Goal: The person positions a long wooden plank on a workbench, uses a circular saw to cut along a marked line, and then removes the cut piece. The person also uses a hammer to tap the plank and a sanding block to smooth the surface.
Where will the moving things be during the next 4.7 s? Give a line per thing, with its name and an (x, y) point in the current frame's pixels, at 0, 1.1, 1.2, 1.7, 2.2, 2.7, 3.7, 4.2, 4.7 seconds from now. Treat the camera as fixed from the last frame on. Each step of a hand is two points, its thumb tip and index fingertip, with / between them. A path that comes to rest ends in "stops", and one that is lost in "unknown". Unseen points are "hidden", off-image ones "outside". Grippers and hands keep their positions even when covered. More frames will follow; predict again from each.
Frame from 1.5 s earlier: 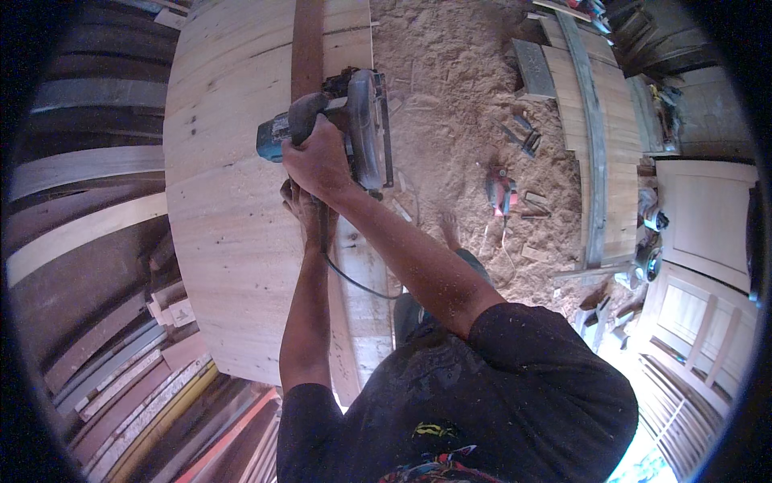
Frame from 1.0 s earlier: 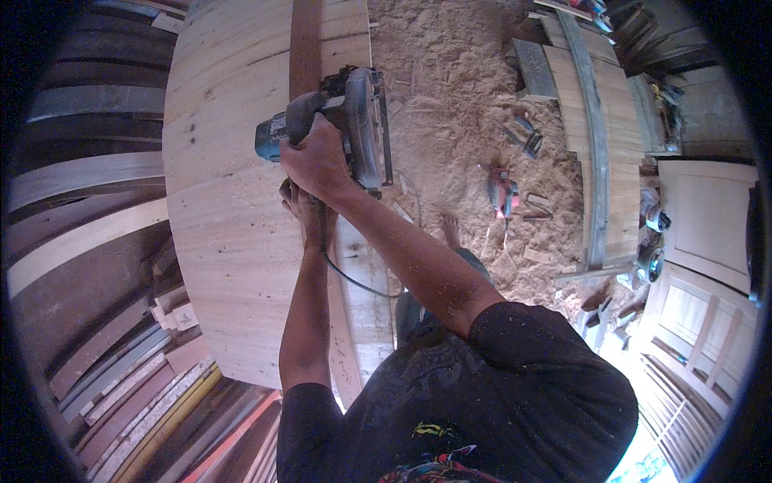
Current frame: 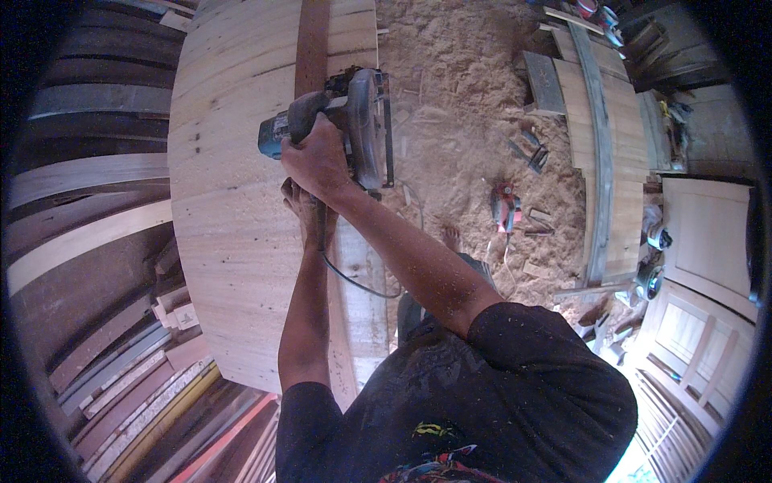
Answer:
teal circular saw: (339, 126) (336, 101) (336, 100) (336, 88) (335, 77) (338, 65) (340, 42) (337, 27) (338, 20)
left hand: (332, 179)/(303, 167) (333, 162)/(302, 148) (332, 164)/(302, 147) (332, 157)/(302, 138) (331, 148)/(301, 129) (332, 134)/(306, 116) (331, 114)/(303, 95) (330, 104)/(303, 84) (328, 94)/(302, 75)
right hand: (287, 138)/(303, 128) (287, 111)/(301, 102) (288, 110)/(301, 101) (288, 98)/(302, 90) (288, 88)/(301, 80) (292, 73)/(302, 65) (291, 48)/(304, 42) (290, 32)/(302, 30) (293, 25)/(305, 24)

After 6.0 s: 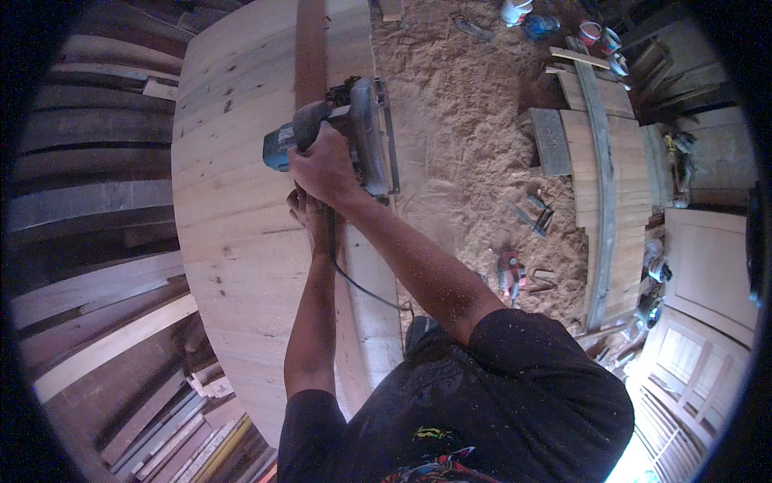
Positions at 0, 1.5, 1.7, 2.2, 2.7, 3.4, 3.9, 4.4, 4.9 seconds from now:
teal circular saw: (343, 134) (340, 99) (339, 93) (338, 79) (336, 69) (337, 53) (337, 46) (334, 40) (336, 33)
left hand: (337, 193)/(308, 177) (333, 166)/(309, 152) (332, 160)/(308, 148) (332, 147)/(305, 137) (329, 143)/(301, 134) (331, 127)/(304, 117) (333, 123)/(303, 109) (328, 115)/(306, 105) (333, 108)/(305, 93)
right hand: (293, 148)/(307, 139) (292, 111)/(307, 104) (292, 105)/(306, 99) (289, 91)/(304, 84) (290, 79)/(302, 72) (292, 61)/(304, 57) (292, 55)/(304, 49) (292, 48)/(303, 43) (294, 41)/(305, 37)

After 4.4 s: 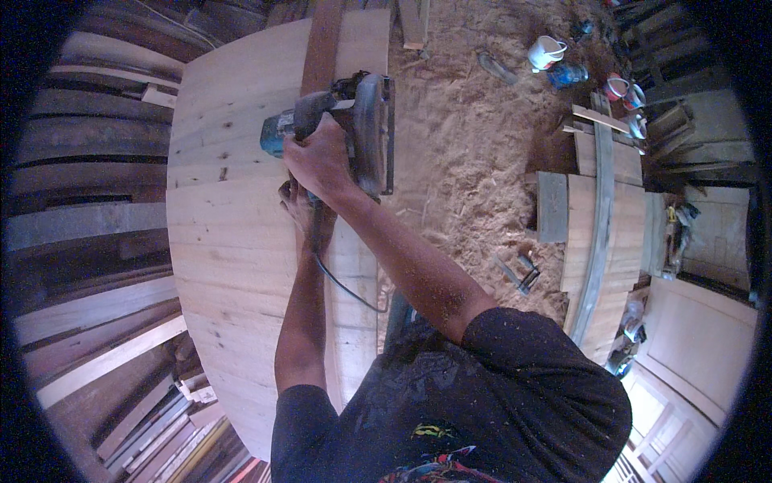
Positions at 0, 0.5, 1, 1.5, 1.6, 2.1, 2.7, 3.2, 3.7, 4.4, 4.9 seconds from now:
teal circular saw: (341, 127) (345, 118) (345, 107) (346, 92) (346, 89) (346, 78) (349, 64) (351, 52) (350, 42) (350, 33) (354, 27)
left hand: (328, 187)/(307, 172) (334, 183)/(306, 162) (336, 174)/(307, 153) (336, 161)/(308, 138) (336, 160)/(308, 137) (336, 151)/(309, 127) (334, 136)/(310, 114) (335, 126)/(310, 108) (334, 116)/(308, 97) (330, 108)/(309, 91) (333, 100)/(315, 83)
right hand: (292, 134)/(305, 125) (294, 126)/(308, 117) (295, 115)/(308, 106) (297, 97)/(308, 89) (297, 95)/(308, 87) (298, 83)/(309, 76) (302, 67)/(313, 59) (303, 56)/(316, 49) (303, 45)/(315, 40) (307, 34)/(316, 32) (306, 25)/(319, 27)

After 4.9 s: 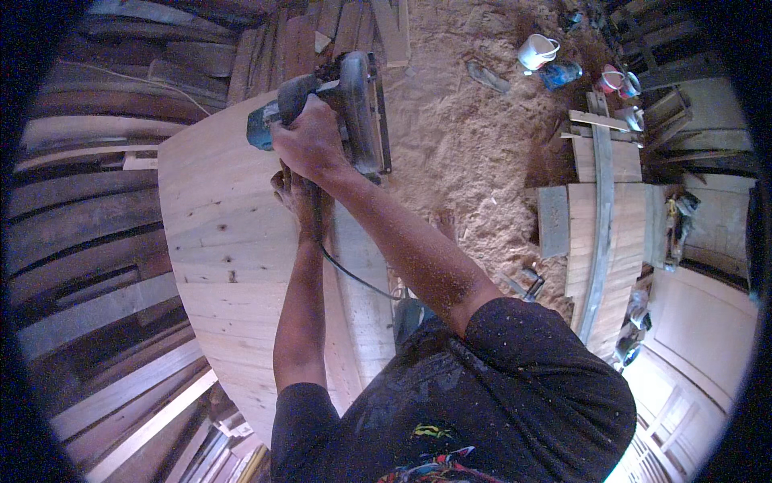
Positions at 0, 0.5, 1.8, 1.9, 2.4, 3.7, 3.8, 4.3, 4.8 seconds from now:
teal circular saw: (330, 110) (325, 103) (320, 90) (320, 90) (327, 83) (524, 218) (512, 210) (466, 145) (452, 137)
left hand: (321, 173)/(298, 159) (322, 166)/(293, 153) (314, 150)/(289, 139) (315, 148)/(289, 138) (312, 143)/(287, 137) (308, 147)/(272, 135) (299, 155)/(264, 144) (276, 168)/(238, 167) (276, 190)/(226, 191)
right hand: (273, 121)/(289, 116) (275, 117)/(289, 111) (269, 102)/(277, 100) (269, 100)/(277, 98) (273, 97)/(289, 84) (512, 223)/(517, 222) (501, 224)/(506, 222) (461, 182)/(460, 172) (462, 170)/(463, 170)

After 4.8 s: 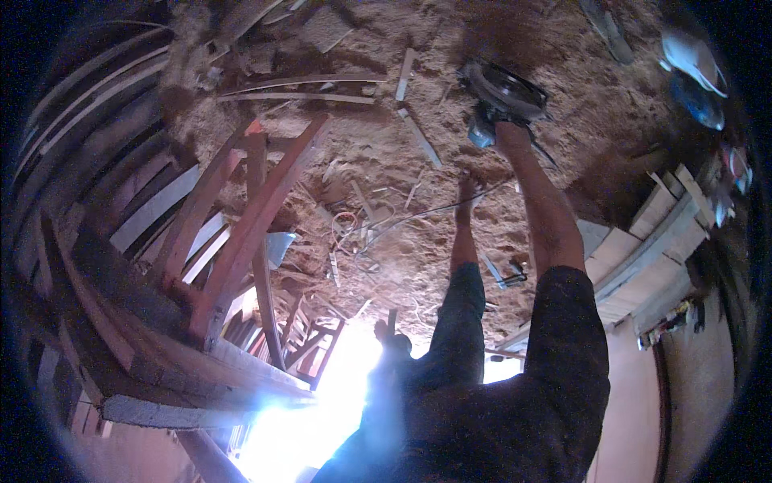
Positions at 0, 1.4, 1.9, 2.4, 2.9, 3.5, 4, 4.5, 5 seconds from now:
teal circular saw: (501, 101) (500, 118) stops
left hand: (146, 369)/(106, 356) (118, 324)/(85, 314) (329, 366)/(237, 360) (363, 337)/(354, 323) (408, 348)/(411, 339) (446, 337)/(451, 329) (433, 356)/(435, 358) (436, 357)/(436, 353) (380, 382)/(380, 376)
right hand: (495, 135)/(497, 133) (499, 241)/(506, 235) (490, 259)/(494, 250) (462, 280)/(469, 269) (381, 282)/(384, 276) (406, 286)/(410, 279) (378, 328)/(381, 323) (353, 395)/(354, 390) (322, 388)/(323, 385)

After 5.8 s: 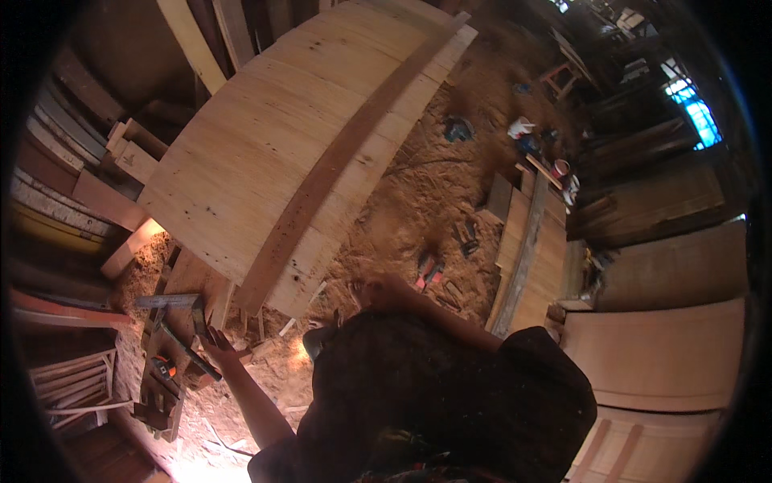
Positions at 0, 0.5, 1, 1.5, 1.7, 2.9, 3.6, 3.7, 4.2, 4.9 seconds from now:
metal try square: (181, 301) (164, 289) (409, 153) (404, 174) (400, 163) (364, 221) (430, 173) (403, 154) (440, 99) (434, 98)
left hand: (197, 329)/(205, 327) (188, 341)/(188, 339) (364, 252)/(356, 245) (345, 303)/(339, 301) (352, 309)/(348, 308) (322, 395)/(322, 391) (311, 333)/(308, 328) (320, 309)/(315, 305) (359, 226)/(352, 225) (391, 112)/(388, 113)
right hand: (364, 291)/(365, 288) (346, 263)/(348, 261) (399, 169)/(396, 183) (393, 196)/(393, 200) (397, 189)/(395, 193) (368, 240)/(371, 240) (413, 161)/(412, 165) (405, 174)/(403, 176) (434, 119)/(433, 126) (438, 124)/(437, 124)

